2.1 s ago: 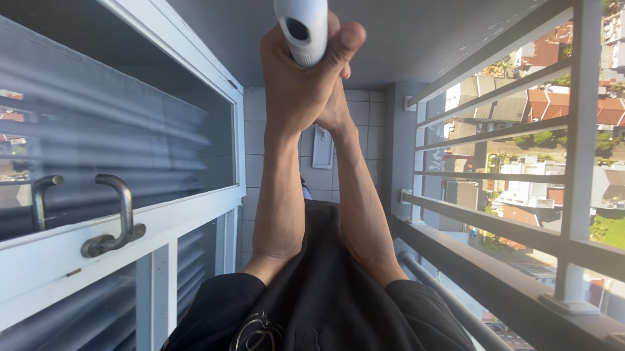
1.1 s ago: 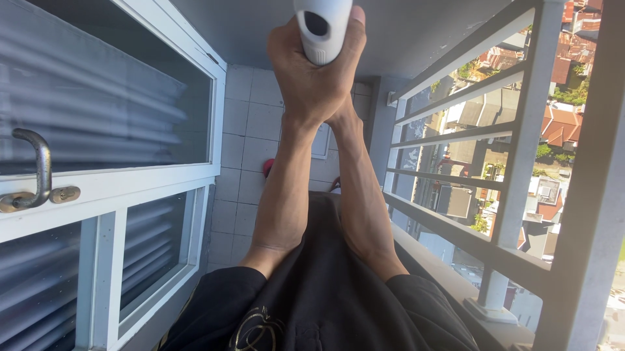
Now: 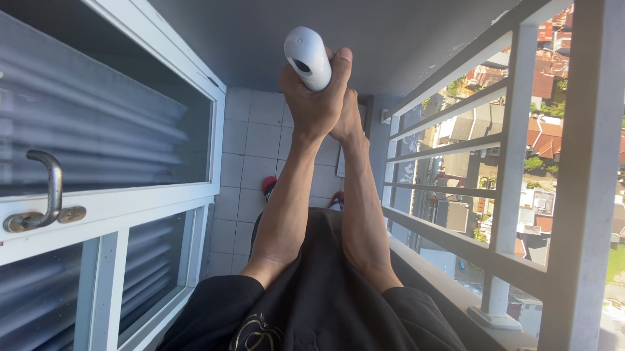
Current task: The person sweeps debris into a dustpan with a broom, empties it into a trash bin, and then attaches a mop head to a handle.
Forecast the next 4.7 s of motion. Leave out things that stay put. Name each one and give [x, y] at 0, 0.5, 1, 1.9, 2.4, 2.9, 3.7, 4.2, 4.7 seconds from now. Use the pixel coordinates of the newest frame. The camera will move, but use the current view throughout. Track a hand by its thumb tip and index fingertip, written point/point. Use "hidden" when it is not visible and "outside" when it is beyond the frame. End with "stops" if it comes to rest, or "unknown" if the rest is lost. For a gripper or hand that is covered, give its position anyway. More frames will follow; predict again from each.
white flat mop: [313, 72] [297, 66] [279, 45] [272, 39] [349, 64] [387, 59] [345, 67] [321, 66] [292, 55]
left hand: [346, 54]/[339, 77] [318, 48]/[317, 73] [293, 30]/[292, 55] [290, 38]/[281, 46] [366, 63]/[356, 71] [418, 60]/[408, 69] [386, 57]/[380, 77] [354, 55]/[352, 75] [315, 42]/[313, 68]
right hand: [312, 102]/[320, 94] [298, 98]/[308, 94] [261, 80]/[280, 59] [245, 79]/[263, 56] [299, 95]/[305, 89] [333, 96]/[341, 88] [331, 103]/[339, 87] [312, 101]/[321, 92] [283, 95]/[295, 80]

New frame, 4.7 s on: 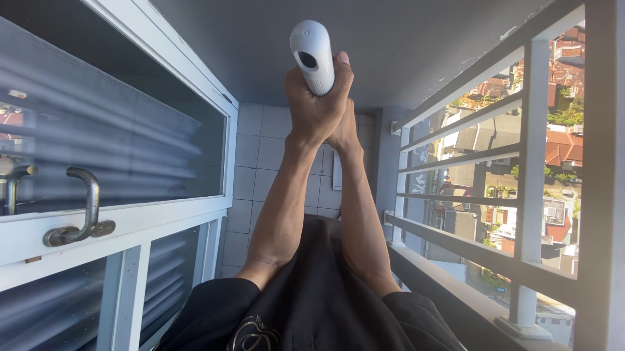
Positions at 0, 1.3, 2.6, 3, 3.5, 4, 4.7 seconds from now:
white flat mop: [318, 74] [396, 84] [355, 90] [347, 74] [356, 66] [376, 90] [387, 93]
left hand: [347, 63]/[344, 86] [422, 91]/[405, 96] [389, 85]/[381, 95] [371, 75]/[368, 72] [374, 69]/[369, 71] [398, 94]/[392, 90] [419, 91]/[414, 92]
right hand: [306, 110]/[317, 96] [330, 121]/[336, 110] [327, 124]/[343, 99] [306, 113]/[316, 99] [305, 112]/[315, 98] [331, 126]/[341, 108] [347, 124]/[356, 110]

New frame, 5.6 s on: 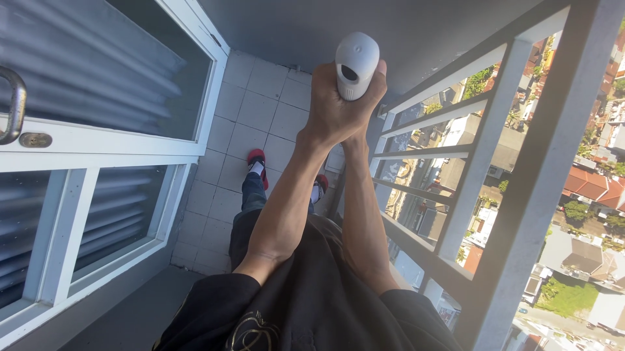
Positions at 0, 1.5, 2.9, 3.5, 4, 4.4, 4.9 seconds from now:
white flat mop: [354, 82] [282, 23] [351, 60] [353, 70] [336, 72] [297, 53] [272, 40]
left hand: [383, 72]/[377, 89] [291, 19]/[290, 24] [352, 64]/[335, 66] [365, 73]/[360, 69] [358, 66]/[352, 71] [312, 47]/[308, 66] [279, 39]/[279, 39]
right hand: [328, 97]/[344, 79] [251, 54]/[270, 40] [302, 87]/[316, 73] [315, 98]/[332, 80] [312, 93]/[323, 78] [280, 88]/[311, 60] [248, 71]/[270, 52]

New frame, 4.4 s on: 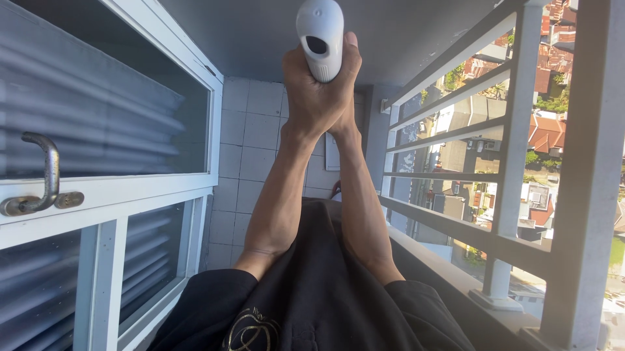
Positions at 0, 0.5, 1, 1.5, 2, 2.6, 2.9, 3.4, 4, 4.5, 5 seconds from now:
white flat mop: [323, 59] [300, 51] [315, 52] [333, 65] [352, 69] [380, 71] [379, 65] [376, 66] [360, 57] [335, 53] [321, 44]
left hand: [355, 46]/[350, 67] [322, 44]/[319, 45] [330, 49]/[326, 53] [347, 66]/[344, 40] [369, 69]/[362, 62] [408, 71]/[397, 68] [415, 60]/[410, 49] [419, 57]/[411, 55] [399, 48]/[392, 53] [366, 43]/[359, 57] [342, 39]/[336, 42]
right hand: [303, 99]/[328, 65] [272, 88]/[289, 65] [283, 96]/[294, 78] [292, 105]/[297, 90] [305, 104]/[317, 84] [329, 108]/[347, 84] [335, 109]/[350, 83] [339, 101]/[349, 80] [324, 100]/[340, 70] [303, 94]/[326, 64] [286, 93]/[305, 69]

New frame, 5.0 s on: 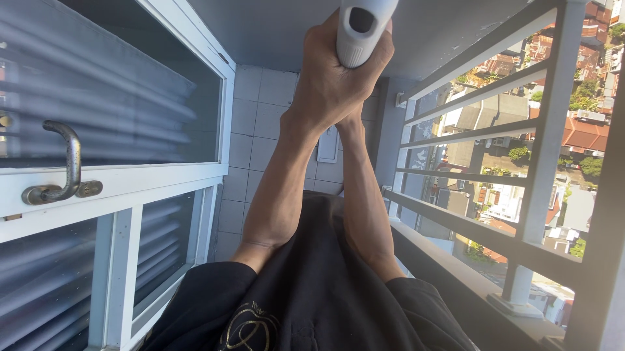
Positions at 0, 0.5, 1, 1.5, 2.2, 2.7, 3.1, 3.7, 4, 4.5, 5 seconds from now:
white flat mop: [357, 41] [365, 41] [383, 52] [388, 65] [412, 65] [409, 70] [395, 74] [381, 69] [370, 61] [371, 56] [389, 59]
left hand: [391, 40]/[383, 42] [396, 41]/[390, 29] [416, 54]/[416, 15] [422, 67]/[415, 59] [464, 65]/[459, 52] [462, 67]/[452, 70] [453, 63]/[442, 86] [436, 57]/[423, 83] [418, 54]/[409, 67] [408, 57]/[401, 54] [415, 67]/[407, 16]
right hand: [312, 89]/[332, 65] [315, 97]/[331, 75] [328, 98]/[340, 79] [331, 104]/[343, 83] [358, 104]/[371, 82] [366, 102]/[376, 80] [365, 98]/[377, 75] [351, 90]/[365, 68] [334, 88]/[347, 65] [320, 100]/[330, 80] [325, 104]/[329, 89]

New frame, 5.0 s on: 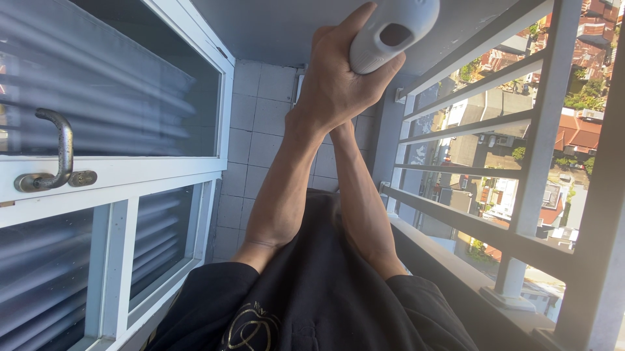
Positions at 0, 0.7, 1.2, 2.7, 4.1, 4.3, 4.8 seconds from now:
white flat mop: [378, 48] [401, 57] [410, 59] [365, 54] [269, 19] [271, 19] [283, 25]
left hand: [400, 53]/outside [430, 68]/[420, 52] [453, 61]/[454, 46] [411, 43]/[401, 67] [278, 0]/[277, 10] [277, 4]/[276, 3] [284, 17]/[276, 17]
right hand: [317, 96]/[321, 81] [333, 101]/[338, 80] [349, 105]/[366, 79] [339, 86]/[359, 51] [251, 68]/[276, 37] [248, 69]/[270, 39] [257, 74]/[270, 54]

